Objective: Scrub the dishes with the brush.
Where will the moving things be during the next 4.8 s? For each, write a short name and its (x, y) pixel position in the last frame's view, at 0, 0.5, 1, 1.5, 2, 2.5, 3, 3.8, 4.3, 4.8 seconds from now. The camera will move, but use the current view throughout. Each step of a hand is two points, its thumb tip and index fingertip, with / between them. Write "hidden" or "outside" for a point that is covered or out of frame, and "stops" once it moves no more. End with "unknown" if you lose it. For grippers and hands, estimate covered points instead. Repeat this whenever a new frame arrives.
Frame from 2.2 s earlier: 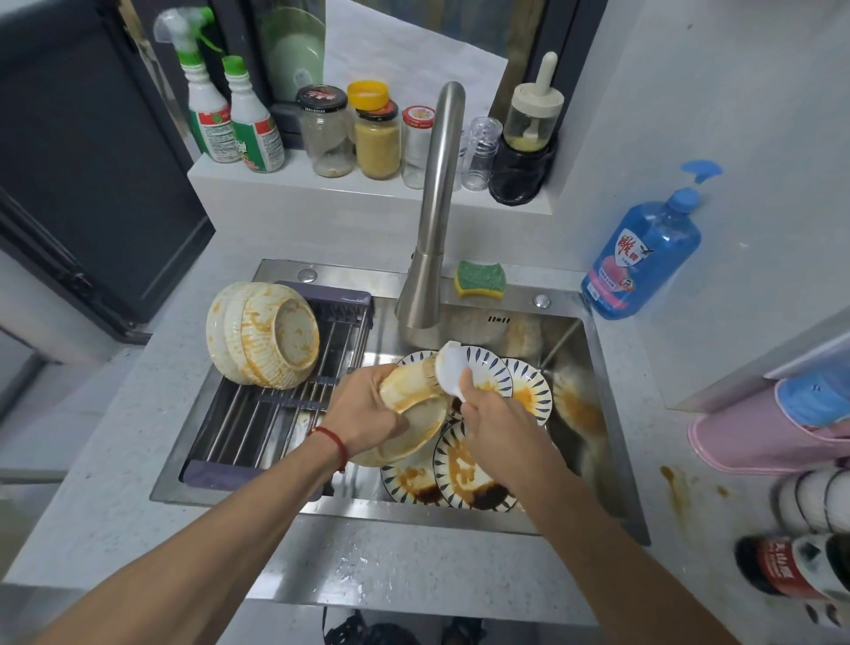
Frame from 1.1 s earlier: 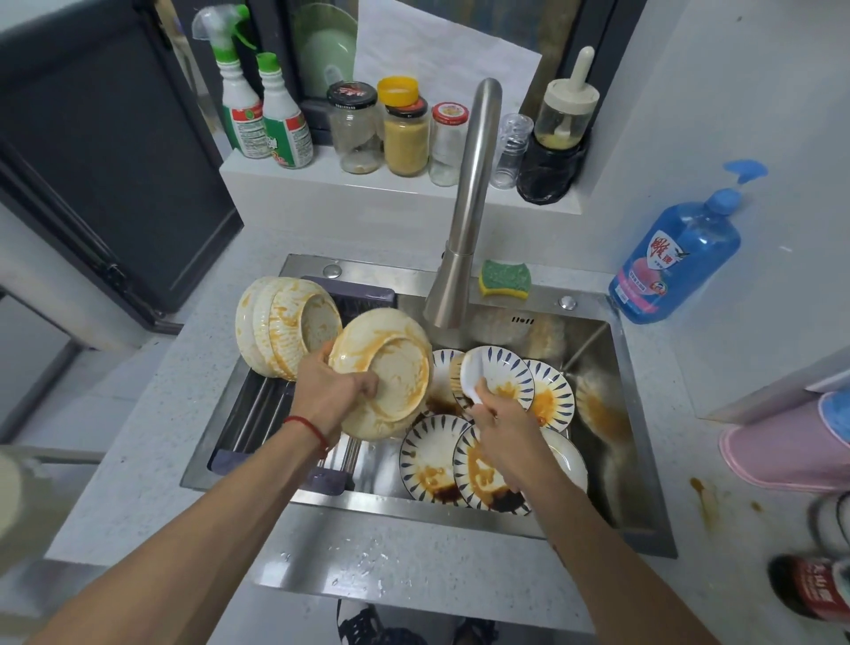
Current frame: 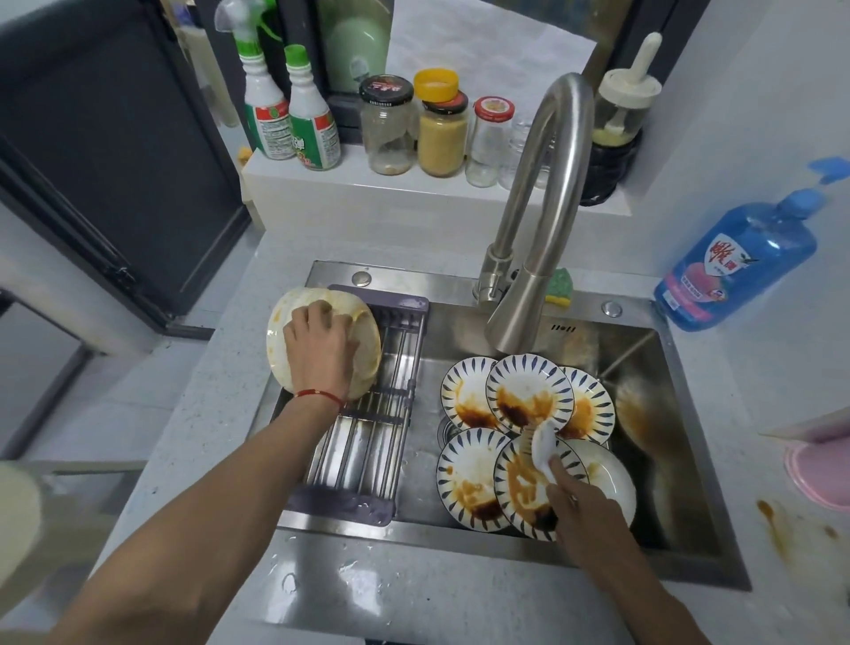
white dish brush: (545, 453) (592, 444) (633, 452) (624, 456) (579, 420) (590, 400) (633, 448) (580, 414) (617, 425) (584, 457)
blue-striped dish with smeared sauce: (534, 487) (534, 487) (544, 484) (544, 445) (559, 436) (595, 445) (593, 428) (607, 435) (600, 436) (589, 418)
left hand: (349, 349)/(340, 331) (480, 456)/(484, 437) (507, 483)/(495, 464) (527, 465)/(516, 433) (538, 445)/(538, 421) (574, 474)/(580, 438) (561, 473)/(563, 417) (560, 476)/(586, 417) (564, 480)/(576, 418) (553, 465)/(567, 401)
right hand: (540, 548)/(542, 487) (604, 473)/(601, 454) (649, 480)/(632, 468) (642, 493)/(634, 451) (589, 461)/(595, 417) (609, 450)/(605, 389) (667, 480)/(641, 433) (615, 462)/(600, 397) (639, 471)/(631, 407) (620, 511)/(602, 446)

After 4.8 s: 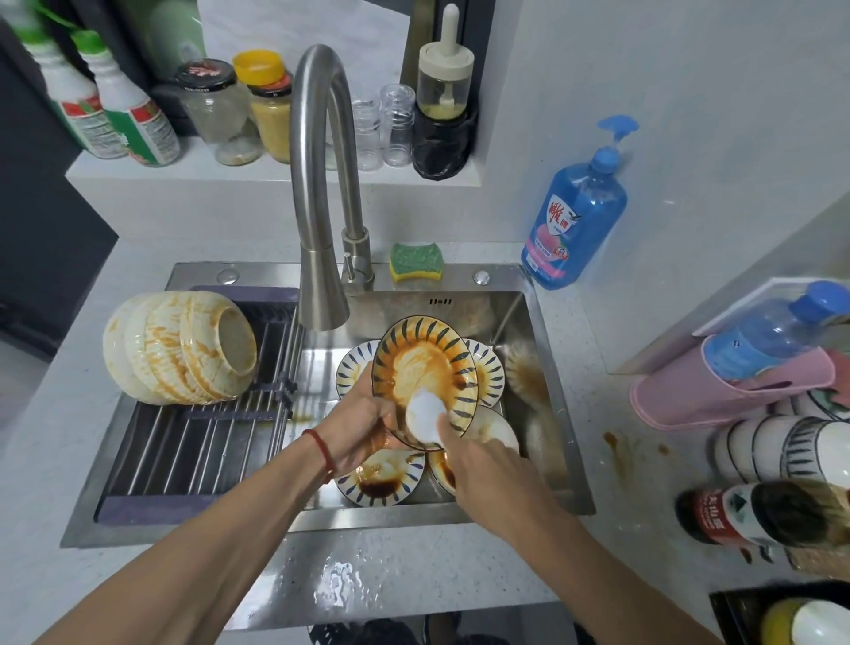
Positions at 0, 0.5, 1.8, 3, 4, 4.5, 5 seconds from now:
white dish brush: (428, 419) (452, 361) (439, 353) (428, 418) (483, 384) (525, 390) (437, 347)
blue-striped dish with smeared sauce: (425, 382) (434, 403) (447, 399) (435, 393) (431, 410) (450, 365) (411, 389)
left hand: (396, 431)/(414, 369) (408, 445)/(432, 394) (422, 440)/(449, 395) (400, 435)/(431, 382) (377, 417)/(407, 389) (439, 380)/(422, 361) (422, 388)/(409, 366)
right hand: (460, 463)/(444, 406) (478, 403)/(469, 351) (473, 391)/(452, 335) (459, 453)/(445, 405) (464, 445)/(475, 387) (487, 382)/(497, 384) (456, 388)/(451, 327)

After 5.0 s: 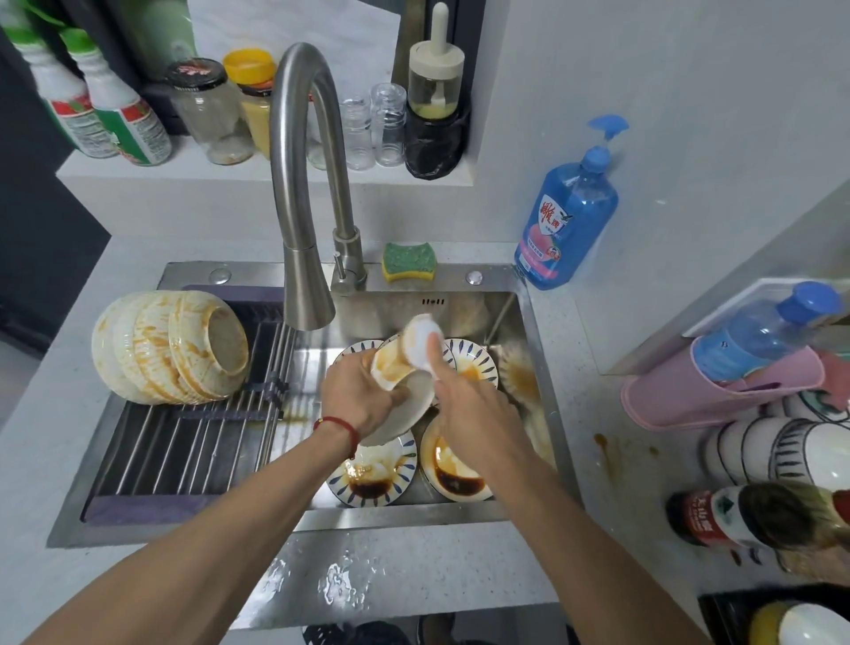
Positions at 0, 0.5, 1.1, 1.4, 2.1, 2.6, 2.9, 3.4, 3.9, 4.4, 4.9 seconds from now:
white dish brush: (425, 347) (436, 352) (463, 374) (444, 376) (425, 403) (418, 415) (434, 406) (429, 404) (404, 377) (427, 405) (403, 403)
blue-striped dish with smeared sauce: (400, 390) (391, 389) (387, 390) (378, 390) (364, 386) (366, 391) (367, 394) (374, 403) (381, 401) (380, 393) (386, 394)
left hand: (410, 388)/(398, 366) (401, 396)/(391, 370) (388, 398)/(376, 364) (379, 391)/(363, 360) (361, 378)/(353, 375) (375, 383)/(367, 391) (375, 386)/(369, 395) (382, 415)/(356, 383) (385, 424)/(376, 370) (380, 416)/(370, 360) (382, 414)/(376, 361)
right hand: (444, 388)/(439, 328) (452, 387)/(447, 336) (470, 394)/(467, 359) (460, 400)/(455, 364) (446, 444)/(445, 386) (436, 468)/(439, 395) (443, 460)/(448, 390) (452, 442)/(446, 387) (432, 423)/(422, 362) (450, 447)/(439, 382) (428, 451)/(417, 385)

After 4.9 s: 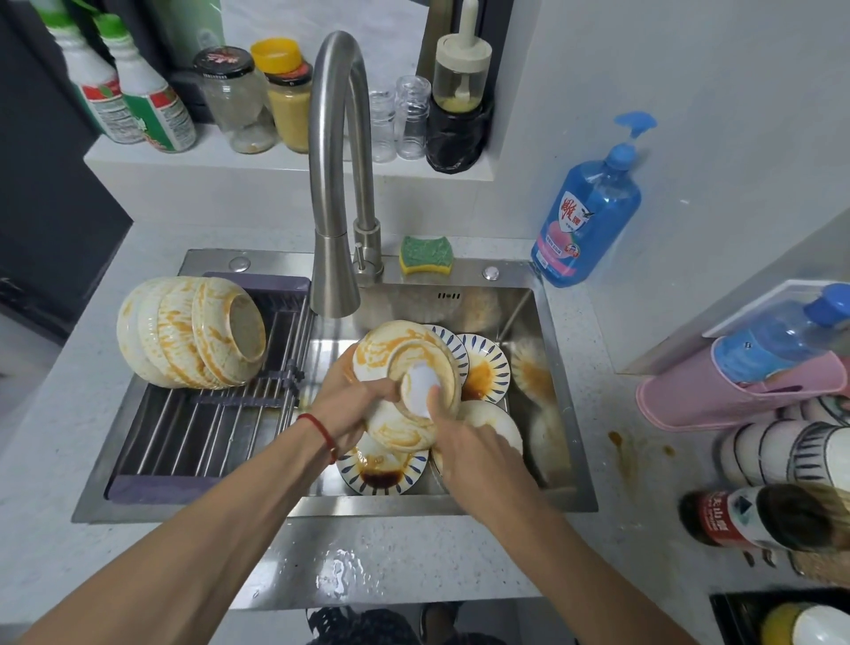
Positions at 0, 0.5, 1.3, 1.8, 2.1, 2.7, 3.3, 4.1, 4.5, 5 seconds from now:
white dish brush: (422, 394) (503, 373) (419, 351) (404, 360) (387, 358) (402, 363) (383, 376) (355, 392) (346, 391) (336, 363)
blue-striped dish with smeared sauce: (405, 384) (423, 402) (392, 392) (373, 397) (360, 401) (332, 399) (307, 392) (285, 372) (279, 371) (307, 389)
left hand: (401, 404)/(395, 351) (436, 391)/(428, 359) (394, 410)/(403, 366) (367, 418)/(378, 375) (348, 426)/(360, 382) (308, 433)/(326, 384) (285, 427)/(296, 376) (276, 401)/(286, 358) (279, 390)/(290, 357) (313, 407)/(300, 362)
right hand: (446, 441)/(437, 376) (455, 381)/(476, 355) (441, 394)/(430, 334) (427, 401)/(417, 346) (413, 391)/(400, 345) (417, 382)/(406, 353) (402, 401)/(393, 371) (362, 422)/(363, 380) (353, 436)/(359, 374) (343, 389)/(346, 348)

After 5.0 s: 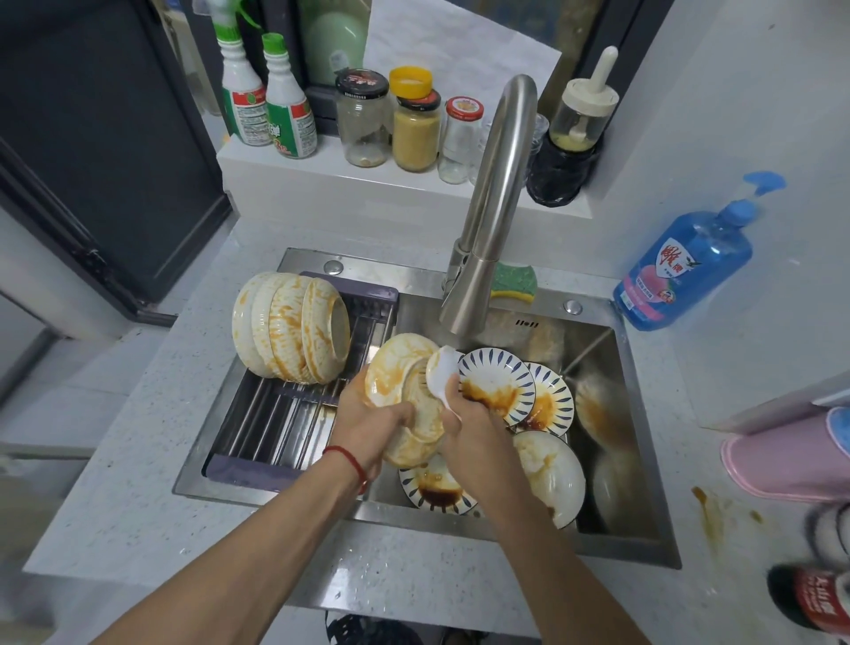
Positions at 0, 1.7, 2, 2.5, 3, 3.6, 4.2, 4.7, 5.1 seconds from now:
white dish brush: (444, 378) (503, 444) (526, 445) (577, 440) (591, 432) (545, 412) (527, 372) (546, 420) (531, 366)
blue-striped dish with smeared sauce: (406, 399) (338, 333) stops
blue-striped dish with sauce patch: (497, 386) (497, 386) (497, 386) (497, 386) (504, 390) (514, 426) (529, 416) (509, 403) (526, 409)
left hand: (415, 418)/(404, 372) (342, 323)/(337, 305) (374, 368)/(387, 347) (477, 412)/(465, 414) (483, 414)/(470, 410) (485, 470)/(495, 424) (498, 458)/(519, 410) (479, 436)/(472, 410) (492, 447)/(500, 416)
right hand: (450, 404)/(452, 364) (492, 490)/(492, 456) (527, 483)/(521, 448) (586, 467)/(583, 433) (604, 464)/(594, 427) (561, 445)/(557, 404) (547, 414)/(538, 363) (575, 454)/(550, 406) (558, 408)/(541, 355)

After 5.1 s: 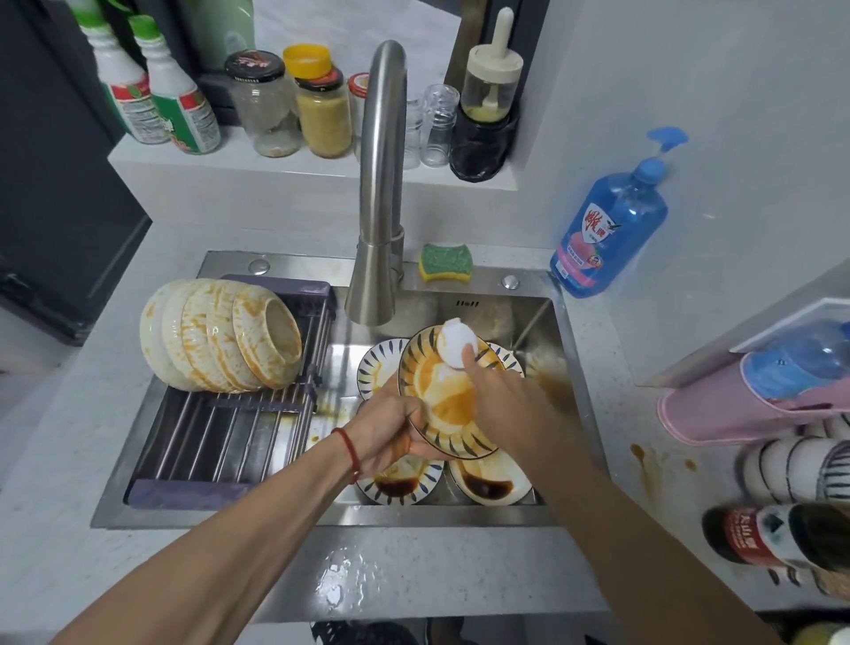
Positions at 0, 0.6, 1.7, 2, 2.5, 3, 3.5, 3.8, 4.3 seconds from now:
white dish brush: (458, 347) (462, 371) (465, 399) (451, 424) (468, 426) (431, 388) (436, 423) (472, 374) (483, 395)
blue-striped dish with sauce patch: (452, 392) (449, 395) (441, 385) (440, 383) (441, 388) (454, 413) (452, 383) (465, 400) (446, 386)
left hand: (422, 434)/(434, 401) (420, 436)/(438, 384) (416, 437)/(425, 371) (404, 428)/(425, 367) (406, 433)/(424, 367) (419, 450)/(449, 405) (419, 401)/(440, 389) (431, 436)/(452, 411) (415, 428)/(438, 370)
right hand: (488, 386)/(468, 335) (481, 406)/(471, 353) (478, 441)/(476, 385) (473, 467)/(461, 407) (492, 467)/(481, 409) (454, 419)/(438, 377) (471, 442)/(444, 411) (496, 407)/(479, 365) (498, 423)/(490, 379)

